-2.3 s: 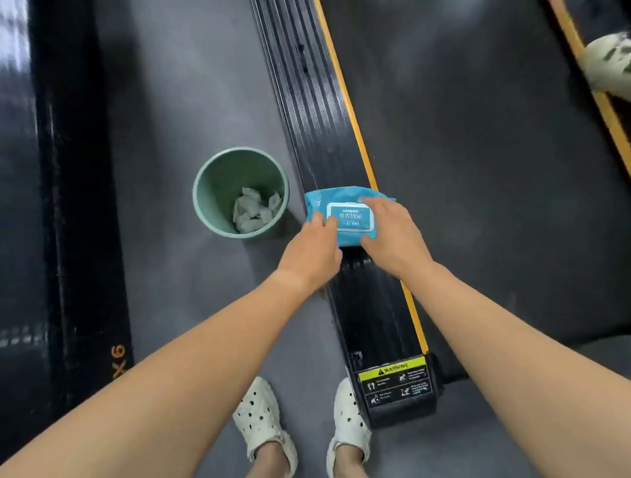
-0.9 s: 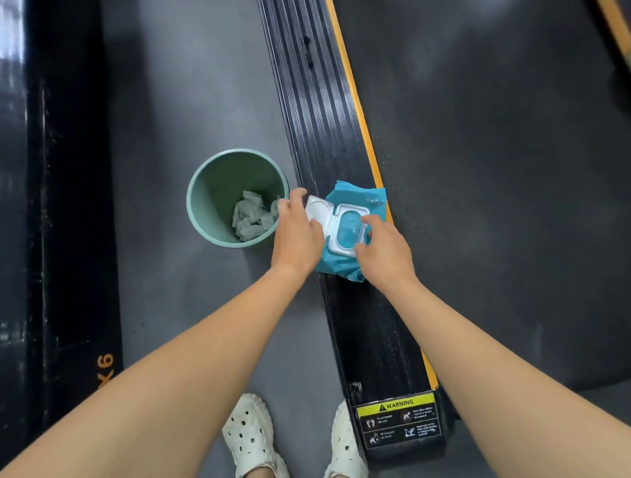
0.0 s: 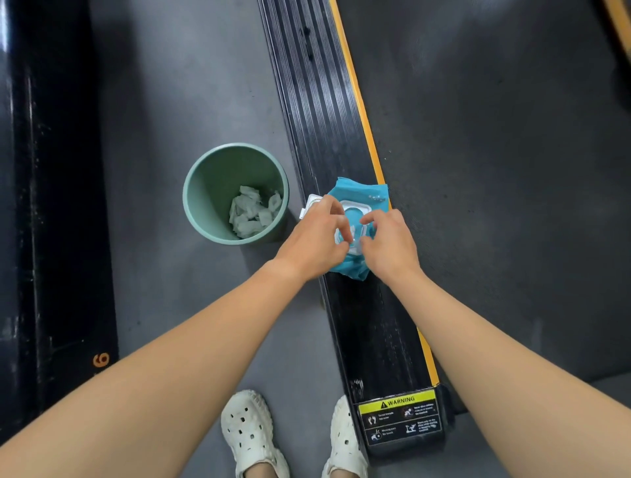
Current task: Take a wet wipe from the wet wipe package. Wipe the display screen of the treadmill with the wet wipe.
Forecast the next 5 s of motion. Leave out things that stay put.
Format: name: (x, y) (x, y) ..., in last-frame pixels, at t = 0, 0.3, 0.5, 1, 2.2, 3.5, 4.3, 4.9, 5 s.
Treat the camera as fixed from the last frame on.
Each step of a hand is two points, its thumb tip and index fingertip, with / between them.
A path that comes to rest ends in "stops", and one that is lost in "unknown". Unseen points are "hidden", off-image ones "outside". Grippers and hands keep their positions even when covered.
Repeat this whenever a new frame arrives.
white wet wipe: hidden hidden hidden (364, 204) (389, 285) hidden hidden hidden hidden
left hand: (345, 242)/(349, 245) (339, 254)/(345, 257) (337, 253)/(346, 255) (338, 251)/(345, 249) (348, 261)/(356, 226) unknown
right hand: (367, 232)/(366, 217) (352, 226)/(353, 218) (353, 231)/(355, 226) (395, 177)/(389, 181) (388, 224)/(390, 212) unknown

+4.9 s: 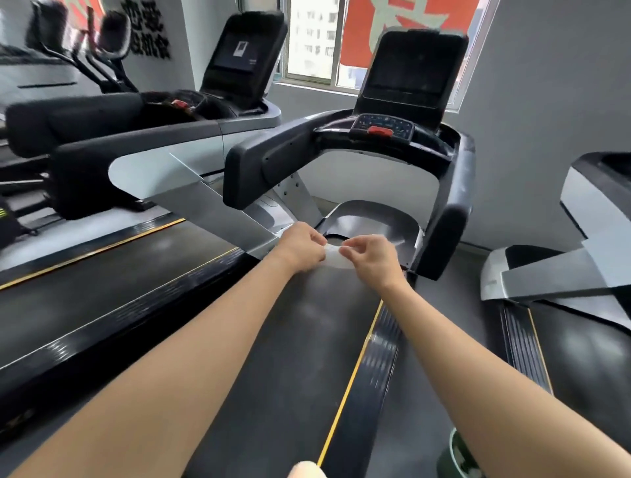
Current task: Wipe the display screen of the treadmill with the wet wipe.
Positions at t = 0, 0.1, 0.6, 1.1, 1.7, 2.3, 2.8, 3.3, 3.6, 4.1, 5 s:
white wet wipe: (335, 256) (326, 242) (337, 155) (365, 76) (365, 70) (390, 64) (393, 56) (392, 50) (380, 46) (375, 48) (384, 44)
left hand: (318, 254)/(326, 245) (309, 237)/(318, 237) (329, 145)/(328, 150) (357, 74)/(361, 70) (357, 70)/(363, 69) (386, 59)/(387, 61) (388, 51)/(391, 52) (375, 55)/(376, 53) (371, 60)/(371, 55) (366, 64)/(367, 61) (373, 55)/(375, 55)
right hand: (342, 248)/(342, 246) (334, 231)/(335, 233) (343, 144)/(345, 157) (360, 70)/(369, 74) (365, 69)/(362, 66) (391, 60)/(390, 60) (395, 52)/(393, 52) (394, 48)/(394, 48) (382, 54)/(382, 45) (379, 54)/(374, 49) (386, 53)/(382, 46)

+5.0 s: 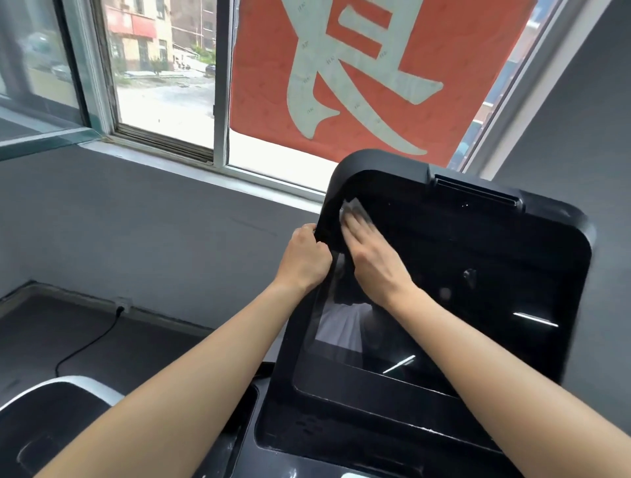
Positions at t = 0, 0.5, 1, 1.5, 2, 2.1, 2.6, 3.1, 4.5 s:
white wet wipe: (354, 211) (358, 185) (341, 171) (368, 154) (391, 161) (385, 165) (388, 200) (400, 212) (434, 160)
left hand: (319, 241)/(324, 232) (341, 202)/(336, 199) (340, 205)/(327, 196) (339, 209)/(328, 199) (344, 215)/(342, 175) (344, 214)/(341, 175) (353, 232)/(355, 193) (350, 250)/(356, 216) (388, 206)/(395, 176)
right hand: (365, 249)/(347, 215) (370, 226)/(357, 186) (346, 207)/(337, 172) (379, 188)/(368, 150) (396, 195)/(390, 161) (398, 200)/(387, 169) (403, 231)/(390, 206) (417, 246)/(402, 219) (439, 177)/(432, 158)

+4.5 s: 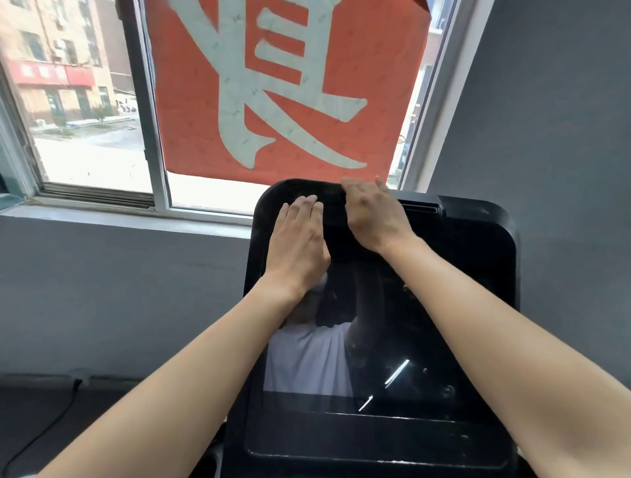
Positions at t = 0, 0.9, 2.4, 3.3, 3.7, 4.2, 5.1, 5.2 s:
white wet wipe: (351, 181) (342, 189) (297, 188) (398, 213) (409, 214) (434, 215) (450, 214) (451, 218)
left hand: (313, 235)/(315, 203) (322, 236)/(320, 197) (294, 256)/(283, 215) (356, 259)/(355, 217) (374, 262)/(372, 221) (403, 268)/(403, 228) (441, 282)/(444, 245) (440, 282)/(444, 248)
right hand: (358, 198)/(349, 179) (363, 205)/(345, 179) (313, 216)/(296, 186) (413, 210)/(399, 196) (427, 211)/(410, 192) (453, 210)/(435, 196) (455, 219)/(447, 198) (458, 223)/(451, 202)

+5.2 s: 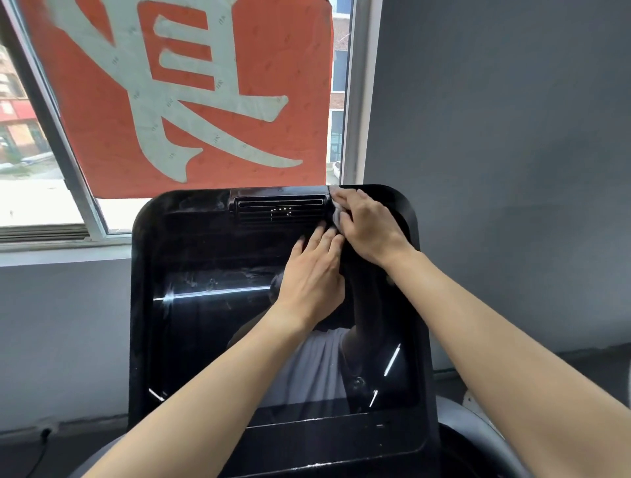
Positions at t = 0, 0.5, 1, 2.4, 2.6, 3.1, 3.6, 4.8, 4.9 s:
white wet wipe: (337, 207) (337, 208) (401, 237) (380, 201) (381, 202) (410, 298) (416, 339) (425, 446) (424, 431)
left hand: (332, 274)/(335, 238) (332, 272)/(337, 236) (360, 274)/(360, 246) (366, 278)/(366, 245) (362, 276)/(365, 246) (374, 308)/(380, 280) (386, 341)/(394, 311) (390, 440)/(403, 409) (391, 442)/(404, 411)
right hand: (343, 210)/(337, 190) (338, 207)/(337, 194) (408, 238)/(406, 220) (388, 215)/(376, 194) (389, 214)/(380, 194) (416, 299)/(420, 285) (419, 340)/(423, 330) (429, 439)/(433, 448) (429, 422)/(430, 435)

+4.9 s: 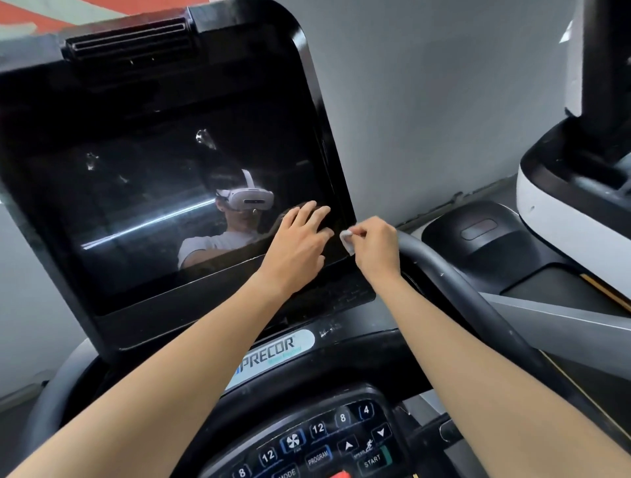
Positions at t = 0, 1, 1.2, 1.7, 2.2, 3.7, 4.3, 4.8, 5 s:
white wet wipe: (347, 240) (332, 196) (320, 156) (286, 107) (285, 67) (127, 101) (107, 107) (64, 126) (77, 103)
left hand: (321, 255)/(328, 230) (309, 218)/(308, 190) (302, 205)/(300, 177) (256, 165)/(248, 139) (239, 139)/(220, 106) (116, 156)/(85, 125) (108, 163)/(86, 129) (69, 185)/(46, 154) (37, 208)/(4, 171)
right hand: (350, 233)/(352, 242) (338, 187)/(336, 186) (326, 148)/(326, 143) (288, 117)/(287, 117) (280, 108)/(280, 80) (154, 143)/(126, 114) (139, 148)/(104, 120) (97, 171)/(57, 140) (114, 144)/(79, 113)

